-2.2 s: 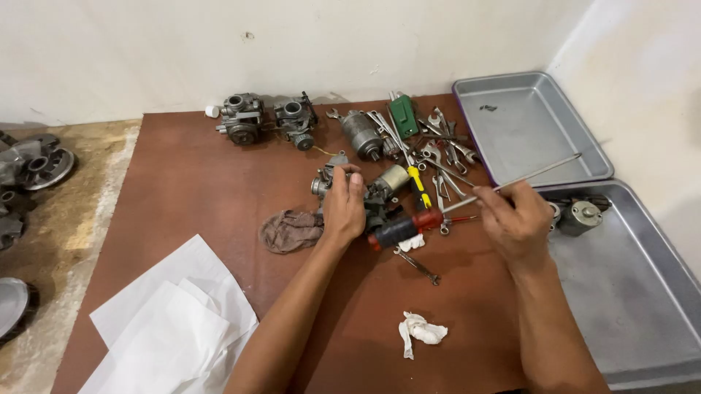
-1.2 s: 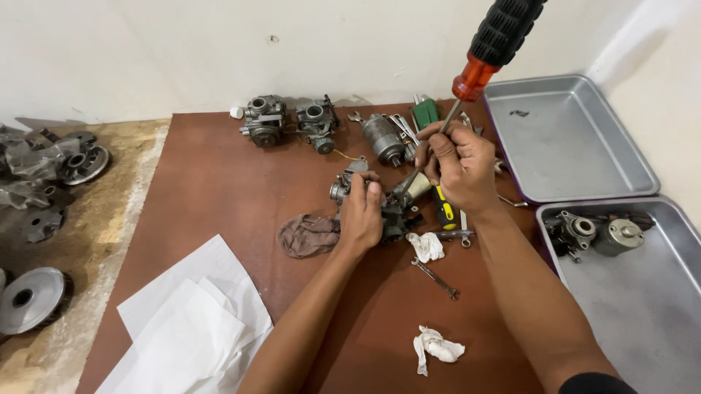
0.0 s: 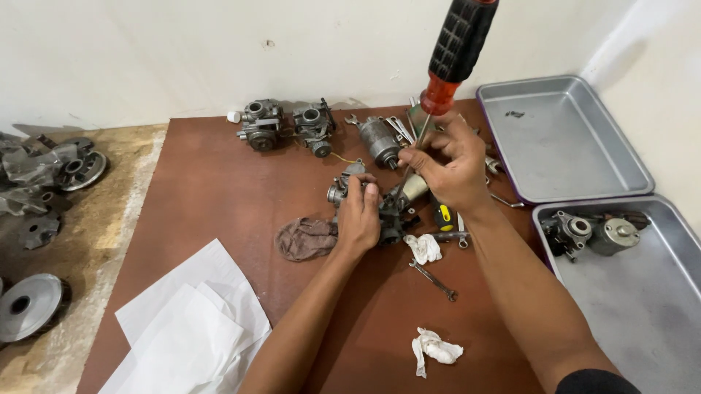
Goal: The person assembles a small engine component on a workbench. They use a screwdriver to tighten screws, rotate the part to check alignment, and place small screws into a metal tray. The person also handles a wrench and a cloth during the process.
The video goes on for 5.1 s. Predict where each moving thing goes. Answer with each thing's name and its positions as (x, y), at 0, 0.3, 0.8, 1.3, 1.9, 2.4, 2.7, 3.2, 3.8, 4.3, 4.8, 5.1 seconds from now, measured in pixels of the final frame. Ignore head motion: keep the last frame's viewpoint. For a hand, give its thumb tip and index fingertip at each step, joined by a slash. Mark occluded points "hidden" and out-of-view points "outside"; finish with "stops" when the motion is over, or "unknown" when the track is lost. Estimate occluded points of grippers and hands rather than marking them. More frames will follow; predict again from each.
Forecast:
large screwdriver with black and red handle: (434, 106) (444, 86) (415, 101) (419, 99) (435, 106) (431, 110) (436, 107) (448, 109) (453, 108) (430, 100) (444, 101) (448, 102)
left hand: (365, 182)/(372, 178) (373, 182)/(373, 179) (373, 182)/(374, 179) (383, 186)/(379, 208) (390, 193)/(387, 209) (395, 194)/(391, 206) (393, 195)/(390, 206) (393, 197)/(390, 205) (392, 197)/(388, 208) (393, 200)/(389, 211) stops
right hand: (400, 149)/(417, 111) (408, 138)/(460, 59) (421, 104)/(468, 3) (425, 96)/outside (451, 80)/outside (425, 83)/outside (455, 67)/outside (445, 74)/outside (478, 71)/outside (453, 3)/(427, 8) outside/(454, 7) (474, 2)/outside

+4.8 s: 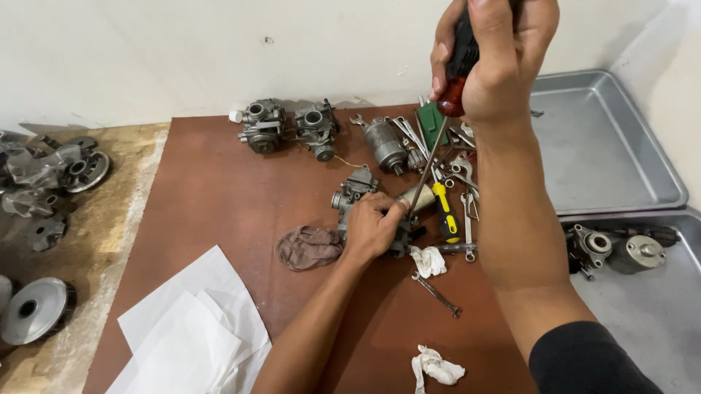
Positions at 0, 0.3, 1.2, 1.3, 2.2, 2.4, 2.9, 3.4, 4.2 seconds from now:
large screwdriver with black and red handle: (450, 106) (455, 107) (452, 110) (447, 111) (421, 110) (420, 112) (422, 111) (408, 112) (412, 108)
left hand: (403, 204)/(398, 214) (405, 205)/(398, 217) (381, 190)/(394, 212) (377, 190)/(392, 214) (383, 189)/(385, 218) (383, 188)/(382, 219) (382, 190)/(384, 217) (380, 191)/(381, 221) (381, 191)/(378, 222)
right hand: outside outside outside outside (431, 25)/outside (465, 36)/outside (407, 36)/outside (413, 54)/outside (434, 45)/outside

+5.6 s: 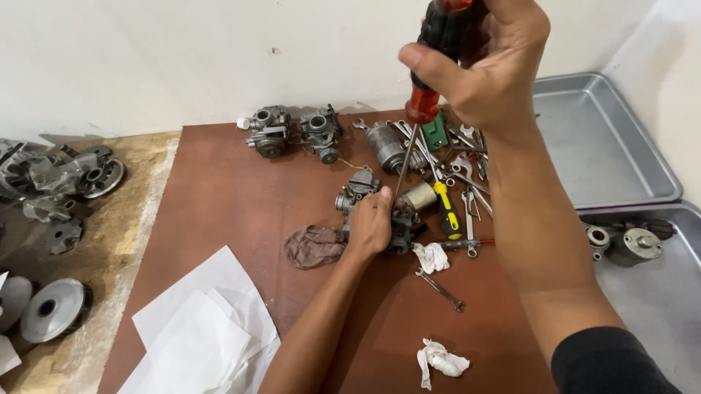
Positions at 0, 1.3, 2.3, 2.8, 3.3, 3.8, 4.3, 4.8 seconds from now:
large screwdriver with black and red handle: (421, 113) (426, 118) (421, 108) (447, 113) (472, 145) (487, 163) (472, 177) (479, 159)
left hand: (385, 190)/(384, 218) (385, 193)/(386, 218) (384, 192)/(386, 222) (384, 192)/(382, 224) (385, 190)/(394, 213) (383, 186)/(400, 210) (383, 186)/(402, 209) (380, 184)/(393, 218)
right hand: (407, 53)/(435, 8) (483, 17)/(447, 23) outside/(414, 32) outside/(451, 12) unknown

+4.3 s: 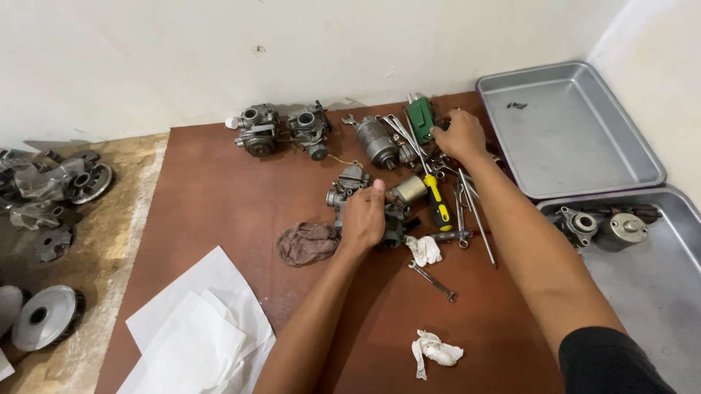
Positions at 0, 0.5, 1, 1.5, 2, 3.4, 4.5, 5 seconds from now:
large screwdriver with black and red handle: (459, 166) (451, 128) stops
dark grey metal carburetor: (393, 223) (391, 222) (385, 217) (390, 207) (394, 184) (407, 174) (403, 169) (402, 149)
left hand: (372, 179)/(391, 201) (368, 177)/(382, 210) (348, 170)/(374, 163) (312, 161)/(369, 157) (333, 164)/(388, 159) (331, 167)/(391, 151) (325, 166)/(385, 149) (319, 167)/(383, 150)
right hand: (438, 128)/(449, 120) (398, 203)/(395, 188) (401, 216)/(394, 202) (417, 197)/(409, 183) (419, 179)/(416, 159) (434, 163)/(432, 144) (431, 153)/(427, 138) (432, 136)/(426, 138)

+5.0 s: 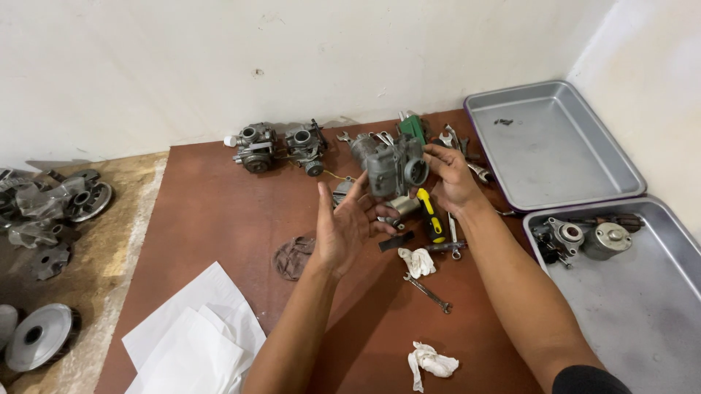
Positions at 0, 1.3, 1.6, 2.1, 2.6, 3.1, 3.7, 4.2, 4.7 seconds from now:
dark grey metal carburetor: (394, 167) (389, 168) (372, 181) (370, 182) (368, 183) (369, 188) (365, 198) (363, 204) (358, 211)
left hand: (315, 185)/(376, 169) (315, 186)/(381, 174) (318, 185)/(376, 187) (316, 181)/(376, 188) (317, 170)/(377, 184) (331, 178)/(349, 158) (313, 176)/(350, 163) (306, 185)/(347, 172) (307, 187)/(347, 180)
right hand: (422, 155)/(416, 157) (420, 156)/(418, 157) (404, 169)/(409, 161) (401, 175)/(405, 163) (397, 182)/(401, 164) (397, 192)/(399, 169) (398, 199)/(395, 177) (389, 209)/(387, 168) (397, 216)/(367, 186)

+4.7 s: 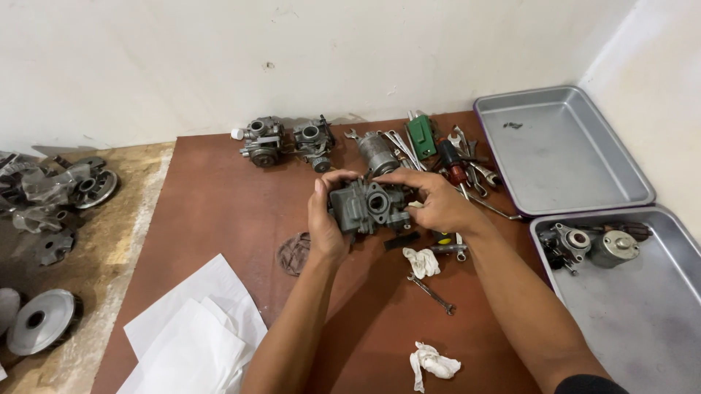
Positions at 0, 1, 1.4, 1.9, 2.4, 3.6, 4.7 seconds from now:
dark grey metal carburetor: (367, 207) (363, 206) (360, 206) (365, 208) (381, 216) (391, 239) (394, 249)
left hand: (318, 182)/(357, 175) (315, 173)/(340, 176) (304, 176)/(338, 176) (298, 192)/(347, 174) (355, 215)/(369, 162) (330, 183)/(380, 154) (330, 176)/(384, 160)
right hand: (405, 213)/(377, 182) (390, 218)/(378, 179) (390, 236)/(376, 186) (394, 233)/(377, 187) (387, 237)/(374, 202) (372, 275)/(384, 245) (369, 270)/(382, 237)

